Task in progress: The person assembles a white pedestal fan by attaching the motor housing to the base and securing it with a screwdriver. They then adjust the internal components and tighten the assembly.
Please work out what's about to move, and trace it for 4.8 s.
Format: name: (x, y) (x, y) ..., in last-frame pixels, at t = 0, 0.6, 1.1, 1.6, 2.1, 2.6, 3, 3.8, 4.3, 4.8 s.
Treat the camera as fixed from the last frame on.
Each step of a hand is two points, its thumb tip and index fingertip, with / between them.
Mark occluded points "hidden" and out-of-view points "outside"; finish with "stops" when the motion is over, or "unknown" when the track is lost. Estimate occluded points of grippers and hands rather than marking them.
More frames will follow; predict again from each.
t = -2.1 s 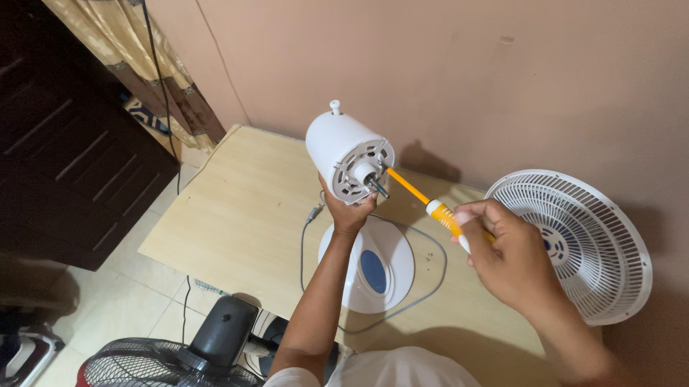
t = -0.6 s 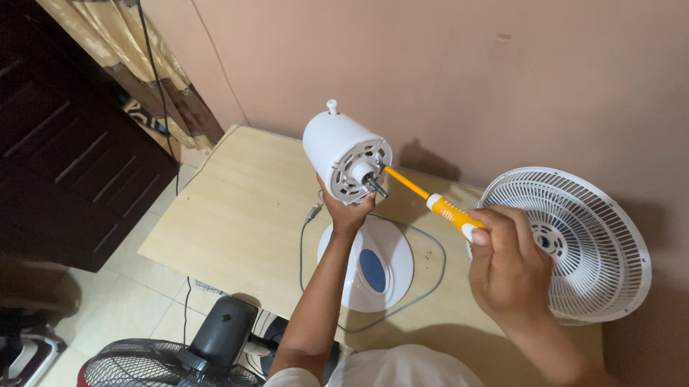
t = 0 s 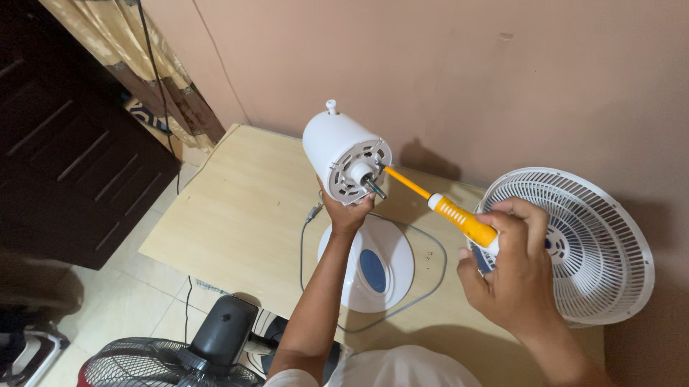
orange and white screwdriver: (442, 206) (442, 213) (436, 217) (434, 220) (437, 220) (435, 218) (437, 215) (434, 220) (427, 222) (425, 221)
left hand: (372, 194)/(337, 165) (371, 195)/(338, 166) (373, 195)/(341, 167) (405, 235)/(405, 216) (434, 218)/(441, 219) (437, 225)/(446, 218) (433, 229)/(446, 208) (435, 223)/(441, 214) (433, 232)/(444, 205) (423, 235)/(438, 205)
right hand: (468, 250)/(488, 217) (464, 248)/(486, 221) (453, 256)/(474, 221) (489, 223)/(461, 226) (462, 274)/(487, 237) (471, 267)/(491, 233) (476, 260)/(500, 227) (459, 273)/(485, 235) (465, 264)/(470, 271) (453, 263)/(466, 268)

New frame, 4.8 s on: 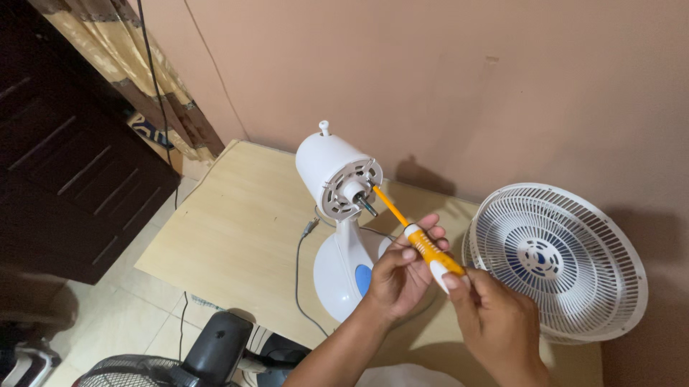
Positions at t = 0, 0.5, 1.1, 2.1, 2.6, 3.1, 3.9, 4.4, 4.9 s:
orange and white screwdriver: (418, 236) (426, 234) (419, 230) (418, 237) (437, 248) (498, 297) (490, 339) (468, 329) (460, 331)
small metal screw: hidden hidden hidden hidden hidden hidden hidden (417, 274) (396, 278)
left hand: (415, 250)/(431, 220) (427, 234)/(429, 228) (395, 250)/(355, 230) (367, 205)/(345, 164) (376, 214)/(338, 174) (419, 287)/(421, 273) (427, 270)/(433, 268) (399, 269)/(407, 265) (386, 271)/(394, 272)
right hand: (446, 278)/(460, 284) (448, 279)/(466, 250) (440, 264)/(431, 226) (429, 260)/(419, 233) (446, 277)/(436, 247) (514, 316)/(498, 295) (509, 356)/(486, 333) (492, 348)/(465, 322) (474, 355)/(465, 319)

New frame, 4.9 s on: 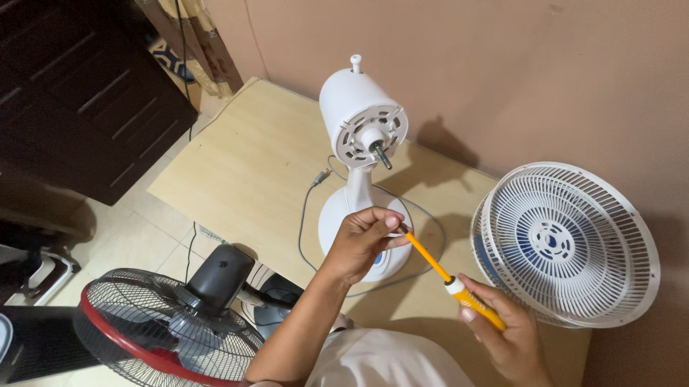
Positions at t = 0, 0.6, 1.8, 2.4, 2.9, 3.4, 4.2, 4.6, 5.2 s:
orange and white screwdriver: (456, 288) (422, 276) (407, 224) (412, 216) (408, 213) stops
small metal screw: (402, 226) (382, 205) (375, 162) (375, 161) (374, 160) hidden hidden hidden hidden
left hand: (392, 219)/(399, 222) (372, 199)/(385, 199) (373, 169)/(381, 167) (372, 167)/(380, 167) (371, 168)/(378, 168) (391, 198)/(405, 193) (415, 232)/(421, 220) (407, 240)/(425, 220) (400, 237)/(424, 217)
right hand: (466, 311)/(463, 278) (434, 299)/(426, 273) (411, 253)/(418, 230) (420, 243)/(424, 221) (415, 239)/(419, 218) (428, 236)/(418, 223) (422, 281)/(463, 240) (442, 266)/(456, 244) (438, 272)/(454, 251)

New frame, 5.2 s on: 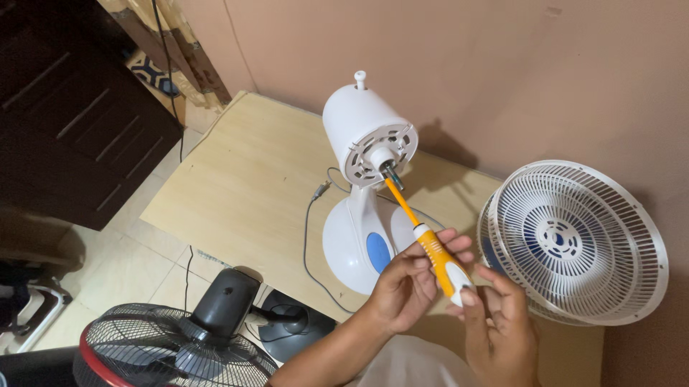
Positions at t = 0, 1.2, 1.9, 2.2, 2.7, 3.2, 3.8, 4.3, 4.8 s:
left hand: (427, 263)/(448, 238) (421, 262)/(448, 229) (426, 254)/(442, 223) (428, 251)/(442, 220) (427, 235)/(429, 227) (426, 240)/(432, 221) (426, 244)/(439, 214) (396, 211)/(337, 181) (399, 161)/(336, 149)
right hand: (465, 294)/(479, 268) (462, 294)/(482, 260) (450, 291)/(463, 274) (441, 294)/(479, 261) (435, 294)/(473, 258) (445, 289)/(457, 261) (439, 276)/(459, 250) (431, 266)/(437, 221) (432, 266)/(438, 240)

